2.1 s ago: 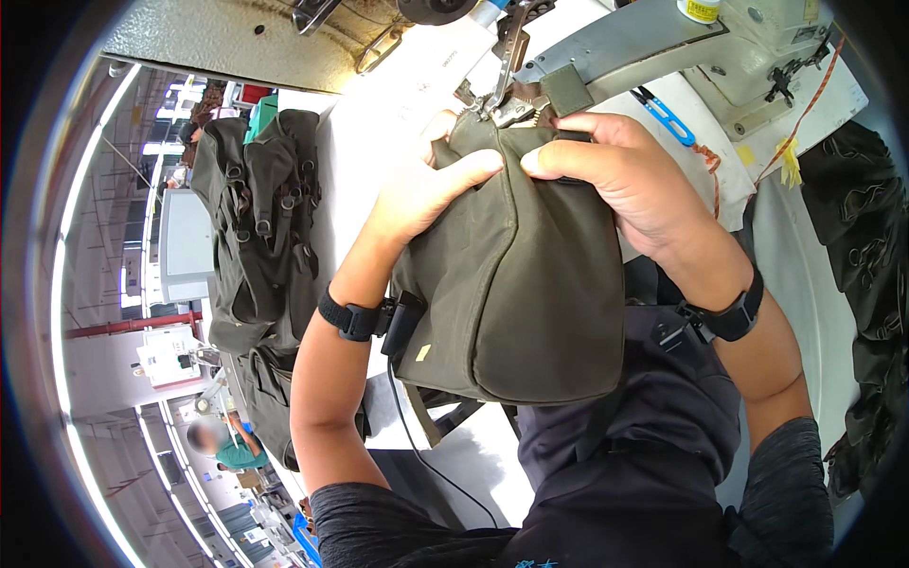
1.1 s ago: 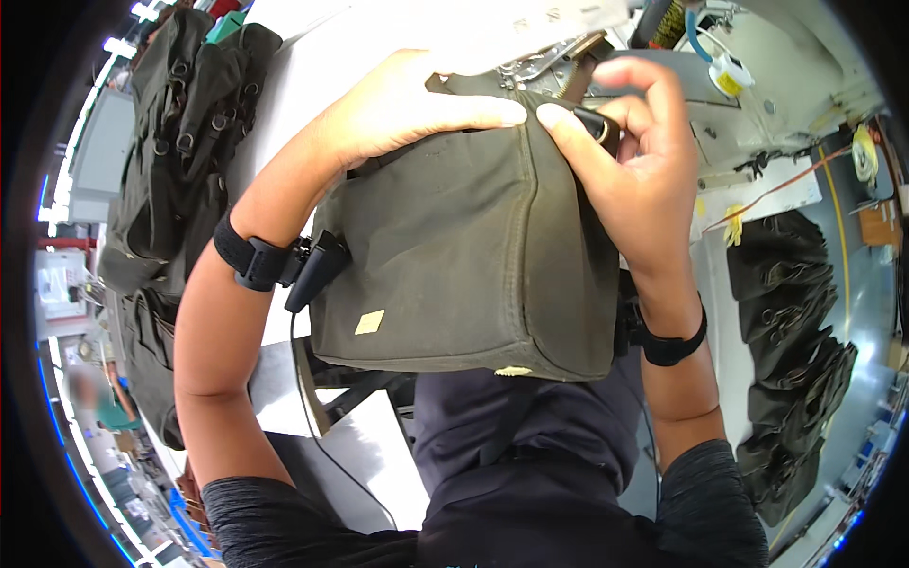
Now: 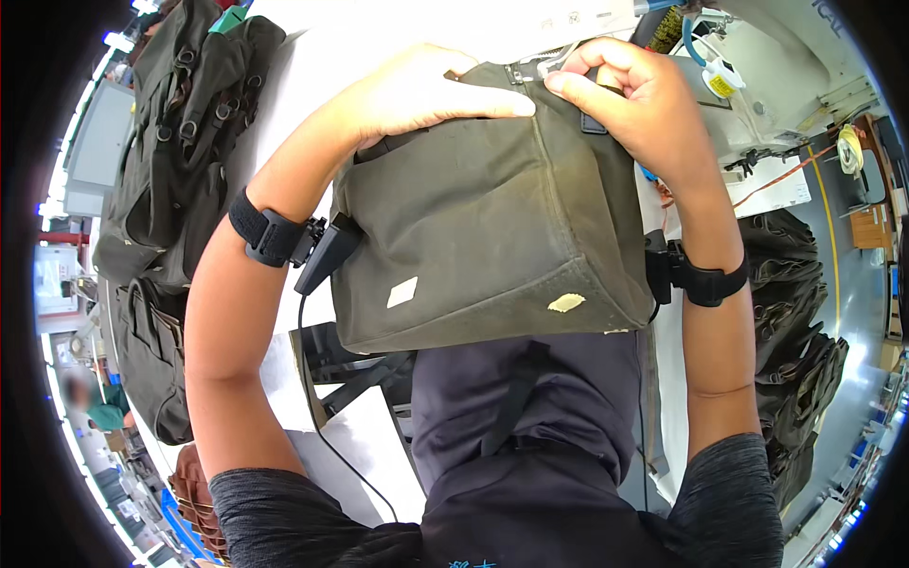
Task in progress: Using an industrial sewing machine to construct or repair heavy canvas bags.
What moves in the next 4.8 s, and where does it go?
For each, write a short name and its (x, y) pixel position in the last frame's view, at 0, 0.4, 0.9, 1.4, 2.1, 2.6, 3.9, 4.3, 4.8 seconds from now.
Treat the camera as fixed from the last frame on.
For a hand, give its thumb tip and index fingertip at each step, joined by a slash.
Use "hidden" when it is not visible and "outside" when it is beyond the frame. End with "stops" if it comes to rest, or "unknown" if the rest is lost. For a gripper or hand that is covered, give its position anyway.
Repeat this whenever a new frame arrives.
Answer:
olive canvas bag: (490, 220) (489, 215) (500, 217) (495, 215) (505, 211) (493, 213) (433, 143) (407, 130) (427, 138)
metal swing-arm edge guide: (551, 65) (550, 64) (549, 62) (540, 68) (542, 78) (546, 67) (538, 59) (545, 79) (575, 51)
left hand: (521, 108)/(505, 87) (522, 107)/(521, 83) (499, 102)/(484, 101) (505, 122)/(494, 55) (506, 120)/(522, 61) (506, 119)/(478, 102) (493, 216)/(505, 110) (477, 191)/(518, 106) (495, 195)/(520, 104)
right hand: (558, 84)/(572, 81) (558, 81)/(570, 79) (570, 81)/(579, 84) (558, 85)/(567, 82) (559, 94)/(565, 90) (560, 83)/(565, 74) (534, 164)/(530, 162) (558, 64)/(542, 160) (547, 135)/(523, 140)

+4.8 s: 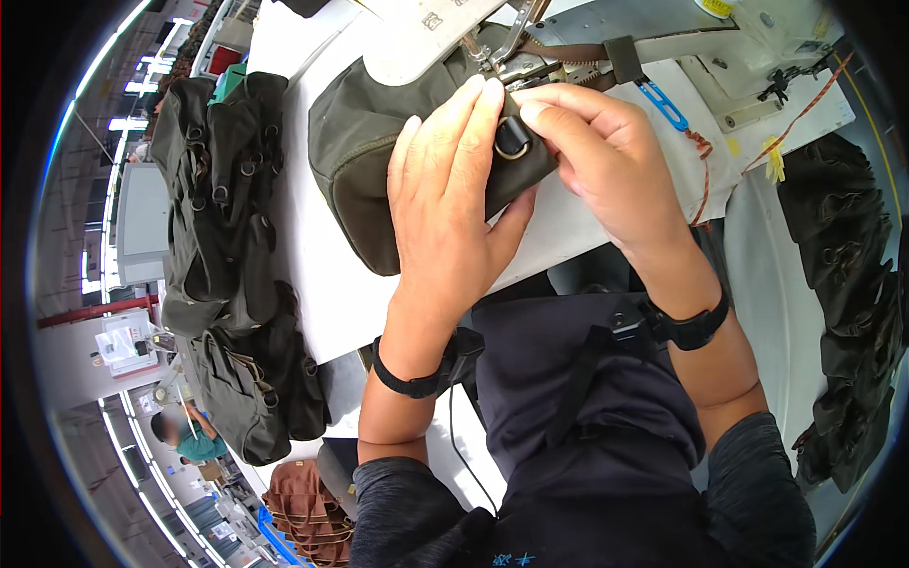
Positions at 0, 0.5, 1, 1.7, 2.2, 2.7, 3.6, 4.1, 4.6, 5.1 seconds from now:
olive canvas bag: (419, 153) (405, 137) (422, 138) (422, 135) (429, 126) (417, 124) (404, 106) (410, 111) (407, 102) (396, 89)
left hand: (513, 187)/(498, 92) (519, 175)/(497, 88) (510, 131)/(481, 113) (488, 141)/(469, 123) (488, 127)/(479, 123) (492, 115)/(480, 111) (454, 61)/(447, 70) (489, 160)/(486, 117) (482, 148)/(493, 96) (470, 124)/(483, 87)
right hand: (536, 116)/(515, 128) (539, 122)/(513, 120) (545, 163)/(531, 115) (543, 156)/(525, 140) (524, 150)/(509, 137) (530, 133)/(511, 117) (519, 103)/(501, 100) (529, 114)/(505, 104) (527, 95)/(504, 93) (530, 68)/(563, 106)

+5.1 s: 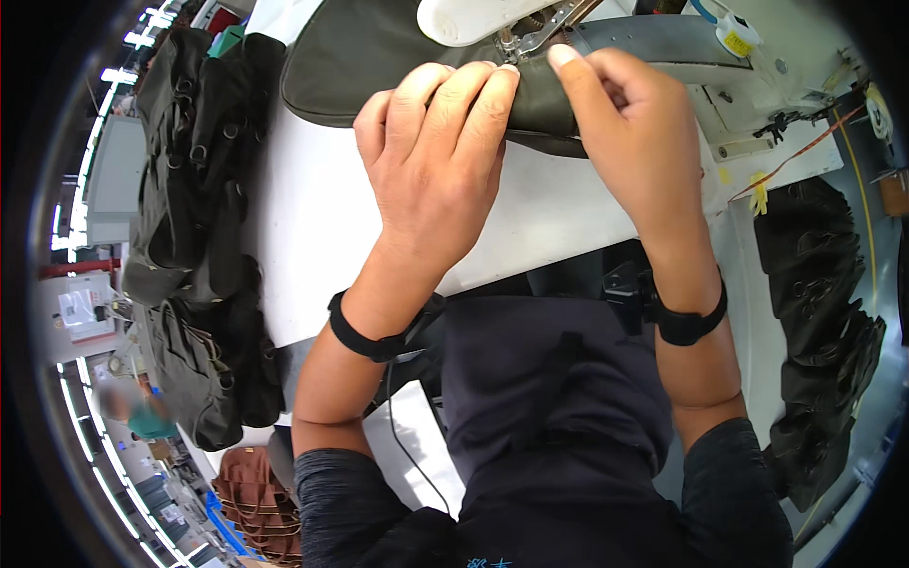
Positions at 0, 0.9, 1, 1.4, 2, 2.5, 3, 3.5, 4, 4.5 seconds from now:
olive canvas bag: (412, 64) (407, 60) (406, 64) (408, 66) (406, 61) (427, 73) (490, 65) (491, 56) (471, 54) (457, 56)
metal swing-arm edge guide: (561, 20) (548, 38) (545, 41) (541, 41) (542, 36) (539, 32) (568, 15) stops
left hand: (479, 113)/(502, 77) (472, 134)/(513, 85) (481, 139)/(517, 87) (483, 143)/(517, 89) (481, 132)/(514, 84) (510, 188)/(515, 104) (532, 124)/(490, 44) (475, 114)/(498, 74) (470, 112)/(509, 78) (468, 116)/(503, 87)
right hand: (551, 68)/(575, 110) (558, 63)/(557, 51) (552, 68)/(552, 55) (554, 64)/(553, 56) (551, 57)/(550, 50) (548, 55)/(548, 45) (543, 80)/(540, 109) (524, 89)/(521, 127) (520, 95)/(515, 129) (520, 103)/(510, 131)

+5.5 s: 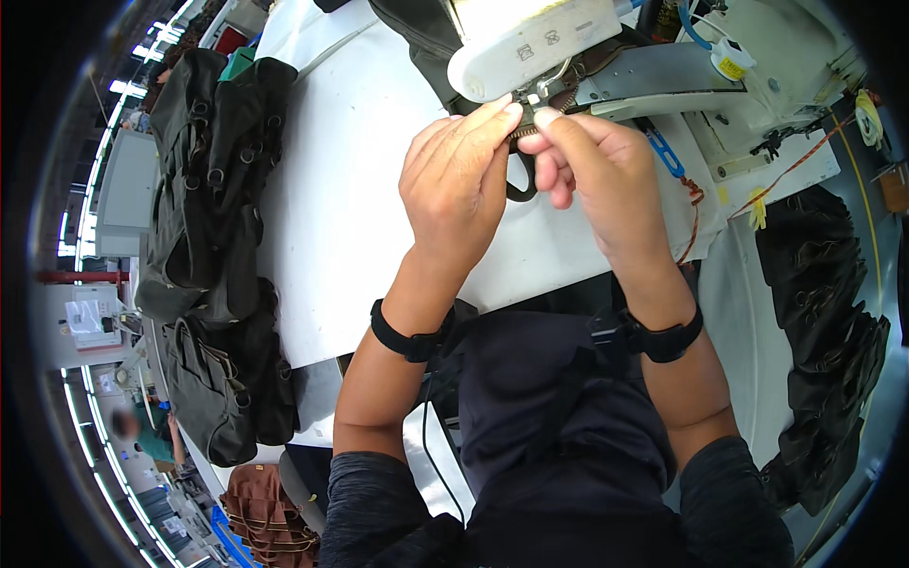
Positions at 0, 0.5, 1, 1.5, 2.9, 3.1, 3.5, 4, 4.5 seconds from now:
olive canvas bag: (447, 68) (439, 55) (433, 52) (455, 73) (392, 50) (389, 54) (389, 41) (407, 45) (409, 32)
left hand: (503, 132)/(514, 113) (504, 131)/(512, 118) (504, 121)/(507, 110) (506, 153)/(514, 109) (433, 120)/(480, 81) (437, 126)/(481, 81) (420, 113)/(481, 69) (442, 97)/(487, 63) (453, 88)/(489, 60)
right hand: (544, 115)/(532, 149) (571, 118)/(580, 176) (734, 138)/(709, 144) unknown

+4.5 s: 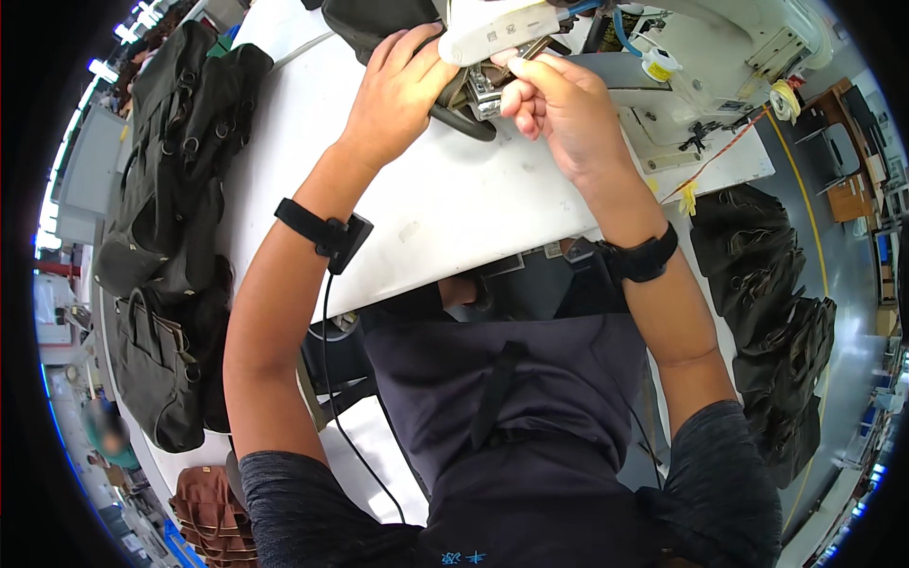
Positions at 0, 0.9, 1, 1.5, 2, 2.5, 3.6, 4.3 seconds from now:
olive canvas bag: (395, 28) (426, 47) (422, 46) (408, 34) (396, 31) (397, 32) (398, 43) (400, 41)
left hand: (422, 80)/(456, 59) (454, 80)/(477, 50) (455, 81)/(475, 51) (456, 115)/(471, 57) (485, 124)/(469, 46) (462, 108)/(453, 66) (469, 114)/(463, 82) (478, 95)/(478, 89)
right hand: (519, 61)/(496, 68) (516, 87)/(503, 77) (510, 91)/(504, 76) (513, 99)/(519, 82) (520, 59)/(507, 71) (522, 69)/(507, 73) (506, 75)/(500, 85) (504, 56)/(504, 86)

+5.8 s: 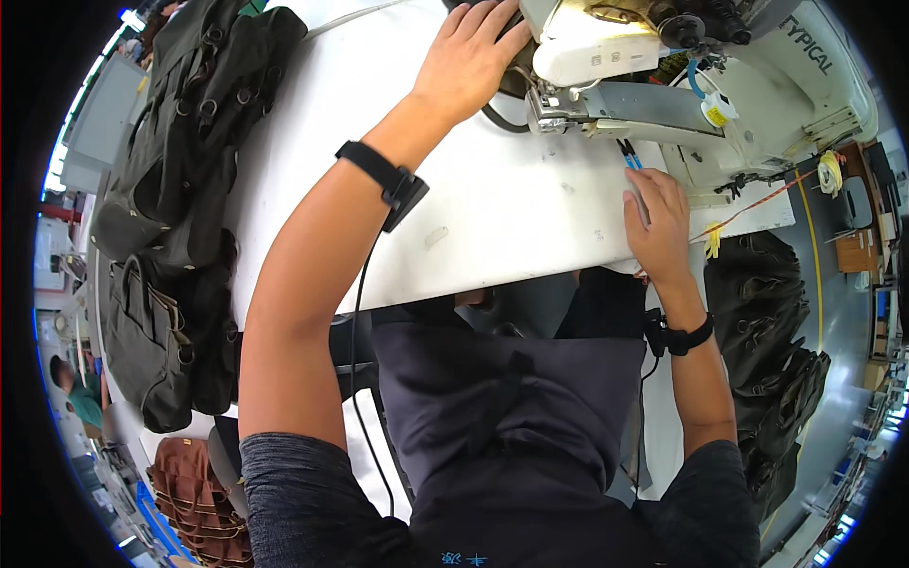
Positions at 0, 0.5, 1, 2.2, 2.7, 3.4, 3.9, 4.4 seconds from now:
olive canvas bag: (497, 43) (467, 43) (431, 60) (418, 59) (422, 63) (427, 51) (346, 87) (330, 152)
left hand: (492, 55)/(513, 21) (460, 81)/(496, 48) (505, 120)/(523, 66) (493, 92)/(506, 64) (509, 96)/(532, 50) (514, 73)/(515, 64) (384, 122)/(395, 106) (404, 221)/(399, 192)
right hand: (632, 197)/(631, 175) (665, 205)/(672, 179) (642, 203)/(646, 181) (877, 193)/(889, 177) unknown

